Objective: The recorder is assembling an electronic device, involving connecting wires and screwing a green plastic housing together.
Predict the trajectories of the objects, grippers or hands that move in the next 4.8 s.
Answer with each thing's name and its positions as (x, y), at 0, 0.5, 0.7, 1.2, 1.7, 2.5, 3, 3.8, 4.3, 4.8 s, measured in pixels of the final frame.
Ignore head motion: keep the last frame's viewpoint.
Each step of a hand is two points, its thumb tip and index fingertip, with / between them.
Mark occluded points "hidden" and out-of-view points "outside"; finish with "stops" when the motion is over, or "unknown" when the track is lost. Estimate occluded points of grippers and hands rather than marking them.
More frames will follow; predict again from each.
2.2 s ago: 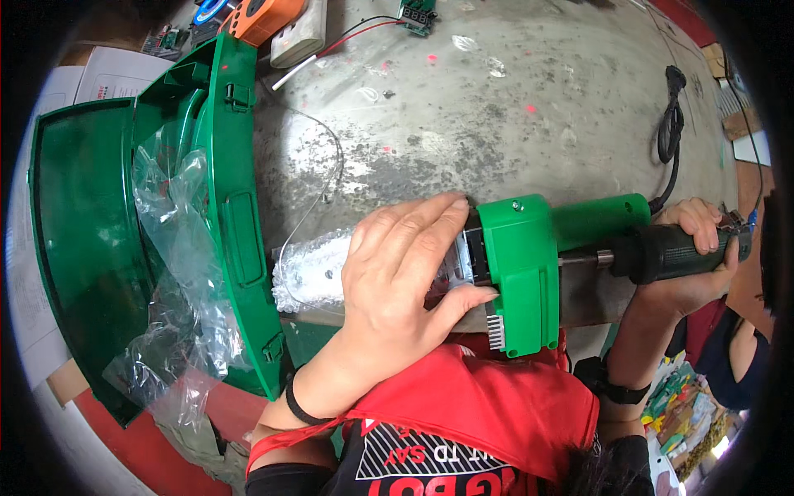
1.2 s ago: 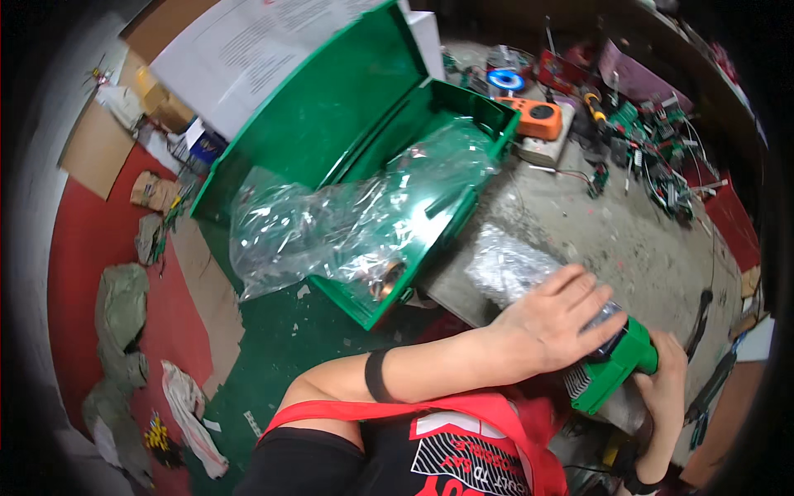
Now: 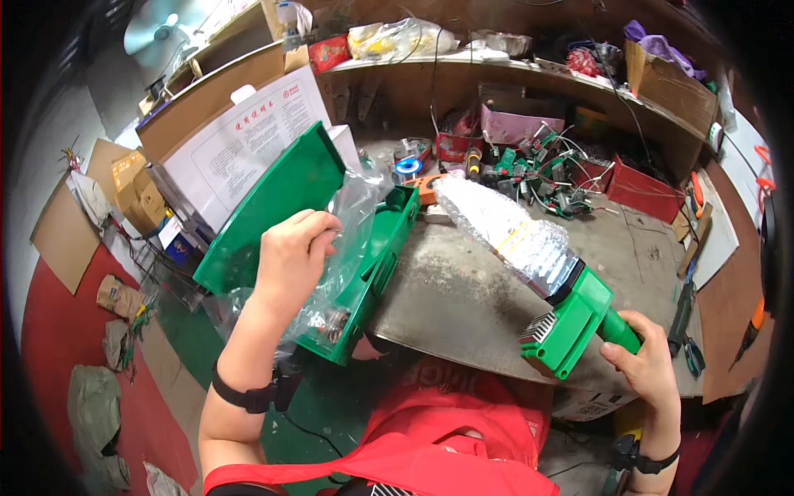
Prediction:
green pipe welding tool with bubble-wrapped plate and cord: (552, 273) (639, 285) (634, 313) (588, 314) (574, 271) (530, 268) (620, 257) (610, 240) (660, 249) (643, 255)
large clear plastic bag: (333, 254) (443, 173) (483, 186) (470, 160) (529, 102) (542, 166) (615, 182) (629, 210) (657, 260) (650, 265)
left hand: (330, 237)/(336, 230) (413, 191)/(433, 183) (466, 195)/(478, 188) (507, 207)/(548, 179) (539, 247)/(596, 224) (551, 200)/(549, 204) (536, 262)/(545, 265) (572, 400)/(595, 392) (542, 399)/(565, 390) (564, 369)/(583, 353)
right hand: (602, 349)/(611, 330) (674, 377)/(672, 359) (663, 400)/(671, 378) (615, 402)/(627, 379) (577, 375)/(591, 347) (508, 367)/(494, 380) (572, 354)/(554, 345) (584, 329)/(601, 317) (632, 327)/(605, 313) (635, 336)/(604, 345)

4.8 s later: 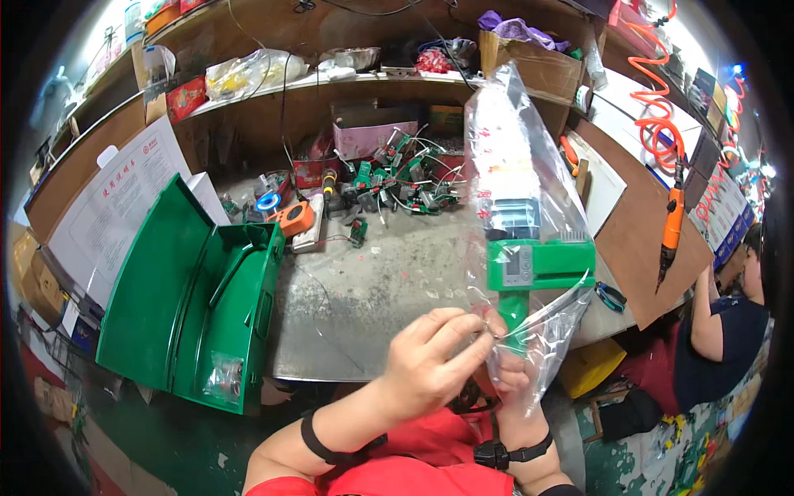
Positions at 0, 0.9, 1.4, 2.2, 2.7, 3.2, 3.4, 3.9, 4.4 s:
green pipe welding tool with bubble-wrapped plate and cord: (517, 229) (502, 236) (444, 266) (269, 171) (174, 230) (124, 196) (193, 267) (214, 293) (215, 295)
large clear plastic bag: (527, 236) (505, 259) (457, 253) (353, 290) (206, 279) (131, 263) (198, 288) (221, 313) (226, 319)
left hand: (471, 357)/(482, 337) (424, 318)/(422, 274) (388, 275)/(443, 259) (295, 238)/(313, 232) (137, 266)/(150, 232) (114, 286)/(120, 266) (182, 319)/(185, 325) (208, 334)/(213, 343) (211, 311)/(227, 332)
right hand: (534, 304)/(503, 323) (485, 330)/(461, 329) (481, 388)/(443, 397) (454, 331)/(423, 303) (225, 333)/(222, 309) (253, 426)/(228, 397) (270, 402)/(253, 381) (263, 383)/(253, 364) (258, 354)/(249, 338)

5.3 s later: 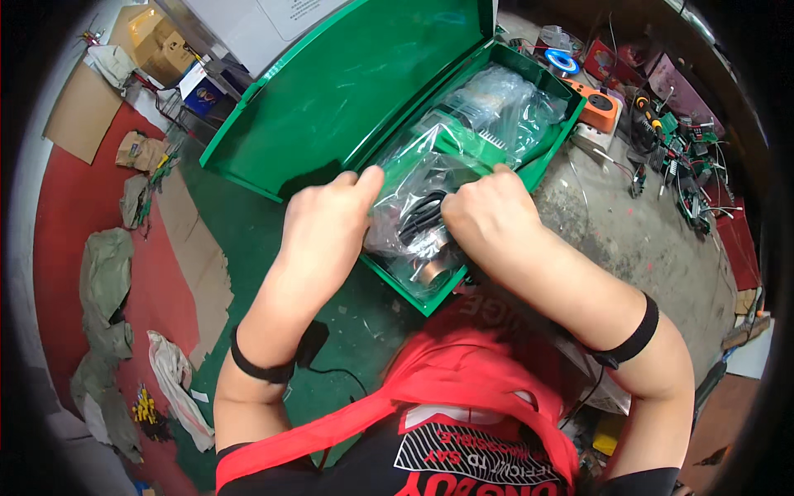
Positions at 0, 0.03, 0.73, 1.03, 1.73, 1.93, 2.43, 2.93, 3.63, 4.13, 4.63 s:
large clear plastic bag: (444, 167) (445, 168) (442, 163) (438, 164) (445, 164) (455, 145) stops
left hand: (354, 213)/(361, 189) (354, 210)/(361, 188) (345, 250)/(349, 206) (346, 241)/(345, 218) (363, 230)/(352, 226) (404, 251)/(412, 212) (443, 246)/(457, 224) (459, 240)/(476, 213) (449, 235)/(458, 192) (456, 237)/(434, 183) (186, 200)/(133, 189)
right hand: (457, 232)/(469, 222) (455, 237)/(468, 224) (450, 237)/(472, 208) (453, 259)/(476, 226) (466, 231)/(474, 223) (483, 240)/(482, 228) (535, 197)/(531, 183) (529, 190)/(528, 162) (513, 191)/(516, 172) (453, 194)/(461, 180) (480, 214)/(450, 180)

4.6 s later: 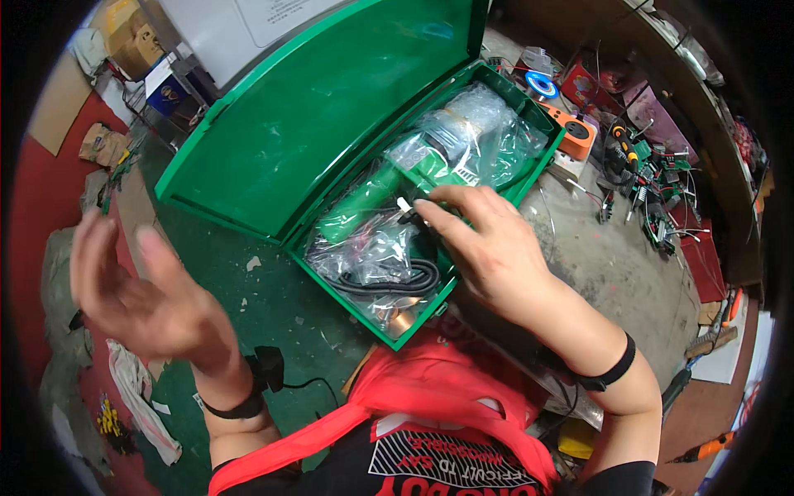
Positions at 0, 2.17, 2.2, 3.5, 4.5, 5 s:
green metal carrying case: (366, 161) (434, 188) (432, 187) (434, 178) (476, 207) (741, 258)
white and blue cardboard product box: (254, 27) (254, 27) (254, 27) (254, 27) (254, 27) outside
left hand: (147, 229)/(90, 220) (404, 309)/(425, 267) (404, 309)/(425, 267) (414, 325)/(414, 275) (353, 208)/(340, 151) outside
right hand: (455, 245)/(426, 210) (419, 296)/(438, 299) (419, 295)/(437, 298) (429, 310)/(435, 300) (549, 214)/(520, 201) (739, 374)/(744, 316)

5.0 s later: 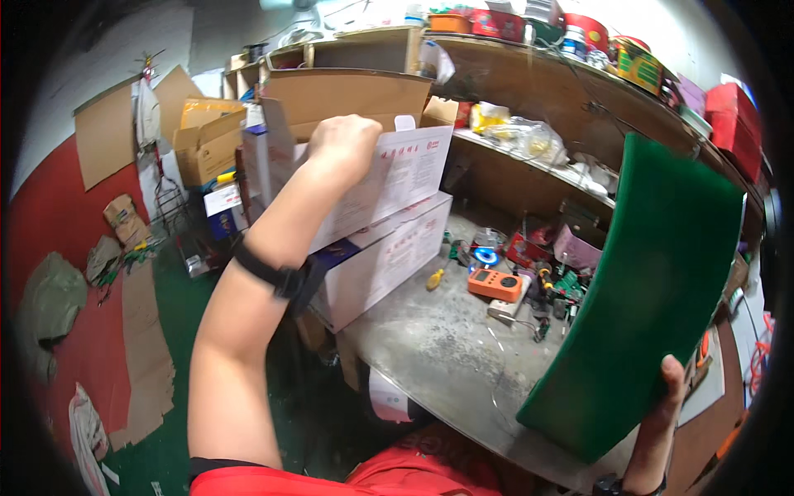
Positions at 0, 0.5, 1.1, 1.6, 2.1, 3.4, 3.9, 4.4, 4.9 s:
green metal carrying case: (645, 298) (699, 290) (539, 269) (517, 336) (509, 374) (509, 374) (509, 374) hidden hidden
white and blue cardboard product box: (366, 167) (511, 323) (500, 377) (479, 370) (544, 351) hidden (530, 370) (537, 377) (541, 376)
left hand: (361, 151)/(368, 139) (473, 355)/(491, 344) (508, 389)/(522, 379) (516, 416)/(533, 397) (417, 336)/(419, 307) unknown

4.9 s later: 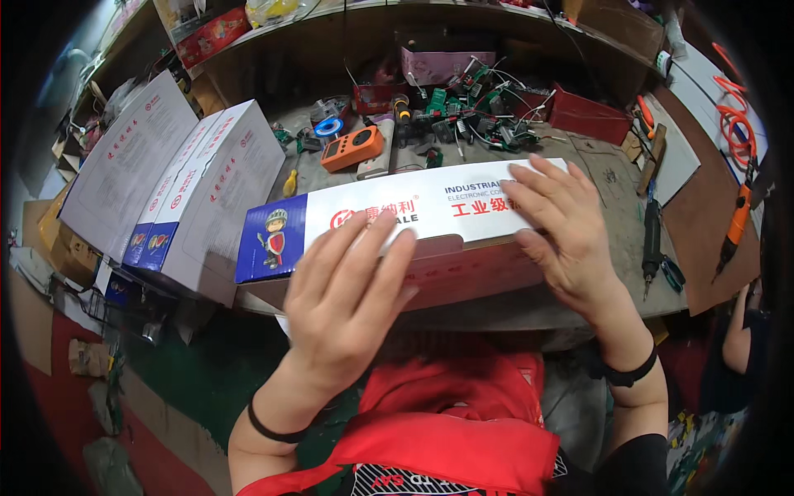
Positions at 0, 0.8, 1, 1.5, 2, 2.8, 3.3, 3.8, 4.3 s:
white and blue cardboard product box: (416, 236) (425, 231) (426, 229) (425, 230) (443, 222) (494, 211) (497, 210) (496, 210) (506, 209)
left hand: (384, 286)/(390, 234) (414, 284)/(420, 266) (416, 283)/(429, 269) (419, 283)/(430, 268) (366, 253)/(379, 177) (384, 233)/(398, 173) (382, 238)/(395, 174) stops
right hand: (513, 236)/(513, 185) (489, 232)/(489, 186) (493, 233)/(493, 187) (493, 235)/(492, 190) (453, 245)/(460, 195) (439, 220)/(453, 190) (451, 217)/(462, 190) (451, 222)/(462, 195) (502, 246)/(510, 225)

